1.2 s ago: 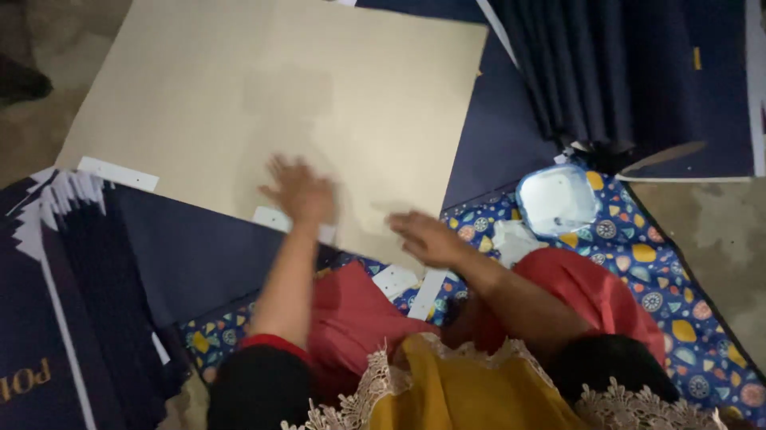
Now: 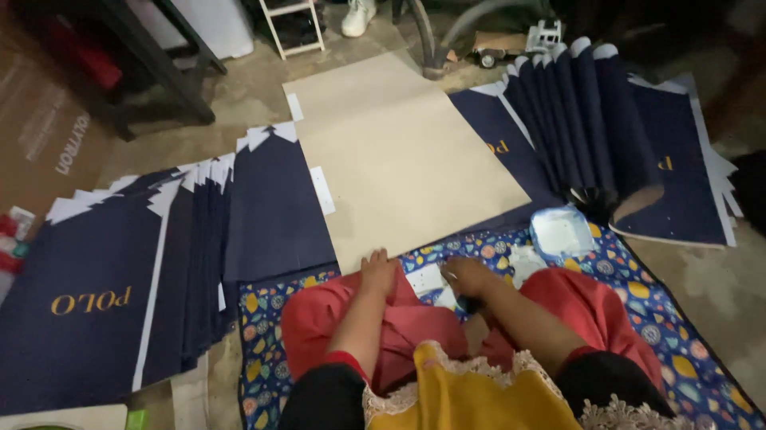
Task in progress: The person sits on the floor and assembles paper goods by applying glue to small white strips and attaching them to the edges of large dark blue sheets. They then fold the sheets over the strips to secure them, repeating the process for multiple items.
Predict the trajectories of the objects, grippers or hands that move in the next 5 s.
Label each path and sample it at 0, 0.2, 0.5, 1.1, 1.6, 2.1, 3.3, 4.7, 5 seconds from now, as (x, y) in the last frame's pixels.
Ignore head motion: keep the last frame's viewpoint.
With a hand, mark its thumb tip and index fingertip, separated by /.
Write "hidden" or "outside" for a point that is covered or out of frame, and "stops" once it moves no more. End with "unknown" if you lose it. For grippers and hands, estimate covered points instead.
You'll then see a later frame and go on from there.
large navy paper sheet with tan reverse and white strips: (393, 158) (387, 155) (387, 158) (388, 157) (386, 154) (383, 156) (391, 192) (394, 200) (391, 203)
left hand: (394, 268)/(396, 262) (388, 269)/(393, 265) (380, 267)/(386, 262) (389, 256)/(392, 243) (372, 244)/(374, 243) (359, 226)/(355, 221) (391, 242)/(388, 213) (363, 229)/(349, 219) (364, 230)/(349, 219)
right hand: (446, 278)/(440, 272) (449, 285)/(441, 276) (449, 282)/(441, 272) (450, 280)/(446, 275) (443, 261)/(430, 238) (410, 261)/(397, 240) (394, 234)/(394, 208) (387, 232)/(389, 214) (389, 231)/(391, 216)

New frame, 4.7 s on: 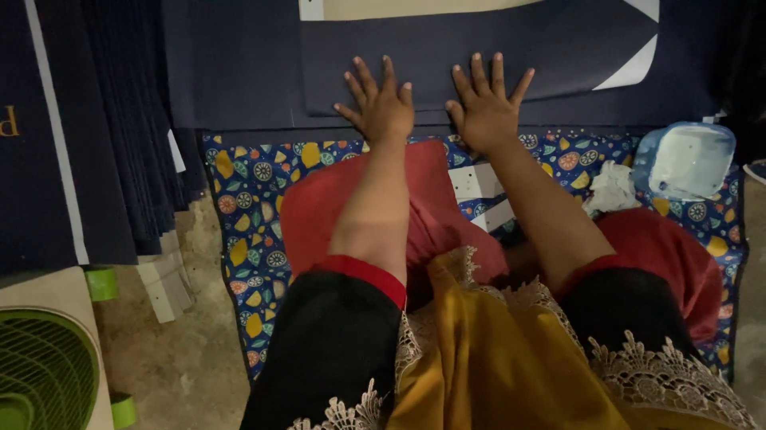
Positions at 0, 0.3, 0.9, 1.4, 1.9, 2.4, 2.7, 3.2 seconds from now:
large navy paper sheet with tan reverse and white strips: (473, 42) (465, 46) (463, 48) (453, 50) (467, 44) (457, 33) (455, 33) (452, 42)
left hand: (407, 84)/(385, 58) (408, 86)/(385, 58) (439, 101)/(384, 57) (439, 103)/(385, 58) (439, 100)/(383, 54) (360, 63)/(321, 51) (354, 64)/(317, 53) (353, 67)/(315, 56)
right hand: (447, 101)/(454, 67) (448, 99)/(455, 67) (441, 99)/(454, 64) (575, 87)/(594, 57) (471, 113)/(502, 77) (459, 119)/(482, 80) (447, 121)/(480, 83) (397, 149)/(409, 96)

